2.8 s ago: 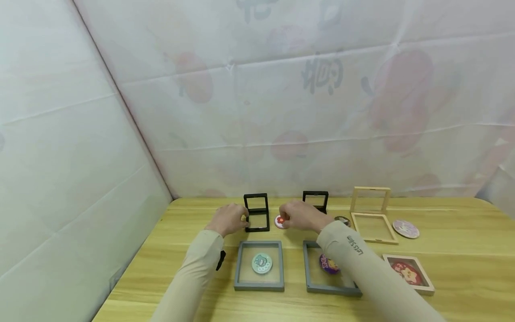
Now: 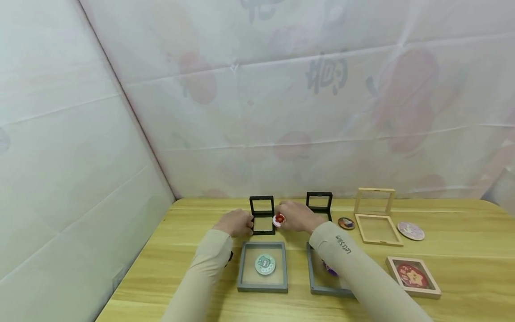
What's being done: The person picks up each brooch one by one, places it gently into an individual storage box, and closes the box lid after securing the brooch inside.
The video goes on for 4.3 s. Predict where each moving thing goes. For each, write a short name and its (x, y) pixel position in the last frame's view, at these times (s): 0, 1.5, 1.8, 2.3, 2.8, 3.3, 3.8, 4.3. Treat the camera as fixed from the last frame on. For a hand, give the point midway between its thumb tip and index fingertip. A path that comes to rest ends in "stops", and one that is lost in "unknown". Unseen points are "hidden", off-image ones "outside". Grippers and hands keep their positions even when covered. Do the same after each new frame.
white brooch with red flower: (279, 220) (265, 221) stops
left hand: (251, 234) (252, 235) (252, 236) (252, 236) (252, 236) (251, 236) (253, 229) (251, 214)
right hand: (283, 226) (269, 229) (268, 229) (269, 229) (266, 229) (264, 228) (267, 224) (277, 217)

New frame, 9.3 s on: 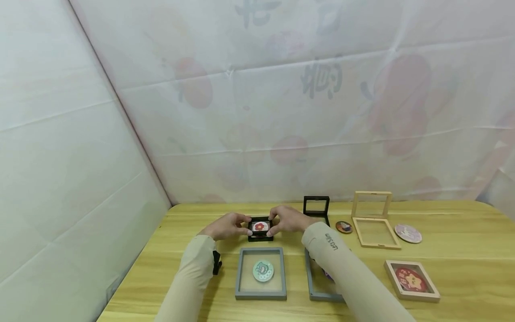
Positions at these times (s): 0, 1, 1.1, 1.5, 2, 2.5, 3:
left hand: (255, 230) (256, 236) (256, 236) (255, 237) (255, 235) (263, 221) (270, 225)
right hand: (271, 232) (273, 236) (272, 236) (272, 236) (272, 236) (273, 227) (283, 225)

